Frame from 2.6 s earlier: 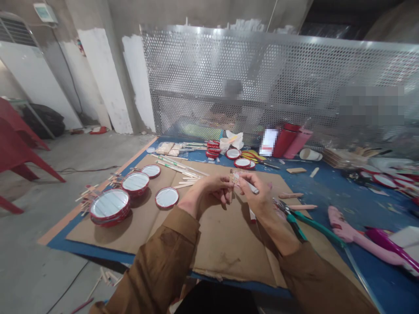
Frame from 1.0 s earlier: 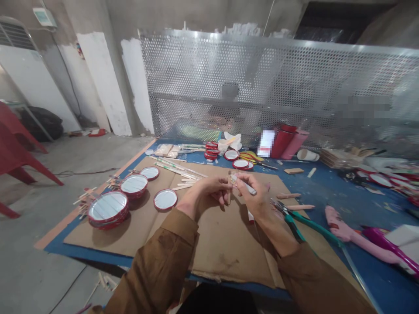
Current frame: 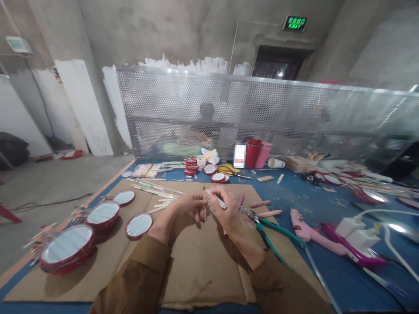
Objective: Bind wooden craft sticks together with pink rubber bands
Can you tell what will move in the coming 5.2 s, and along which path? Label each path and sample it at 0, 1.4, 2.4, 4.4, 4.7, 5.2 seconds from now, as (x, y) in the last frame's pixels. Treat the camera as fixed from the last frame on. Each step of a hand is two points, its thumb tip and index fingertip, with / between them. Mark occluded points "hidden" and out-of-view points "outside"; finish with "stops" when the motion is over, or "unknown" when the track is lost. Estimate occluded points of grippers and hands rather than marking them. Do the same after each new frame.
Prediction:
left hand: (213, 202)/(207, 208) (212, 210)/(203, 217) (214, 203)/(206, 209) (214, 203)/(209, 210) stops
right hand: (212, 195)/(209, 196) (206, 199)/(203, 200) (216, 191)/(211, 191) (214, 203)/(211, 206) (210, 199)/(209, 205) (210, 200)/(207, 204)

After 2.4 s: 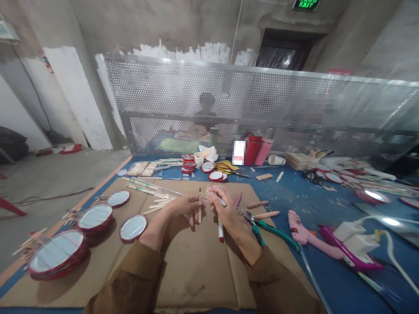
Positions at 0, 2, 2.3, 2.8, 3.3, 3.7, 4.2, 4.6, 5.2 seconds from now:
small silver craft knife: (221, 200) (220, 205) (218, 206) stops
right hand: (211, 193)/(207, 193) (210, 205)/(207, 208) (206, 201)/(204, 207) stops

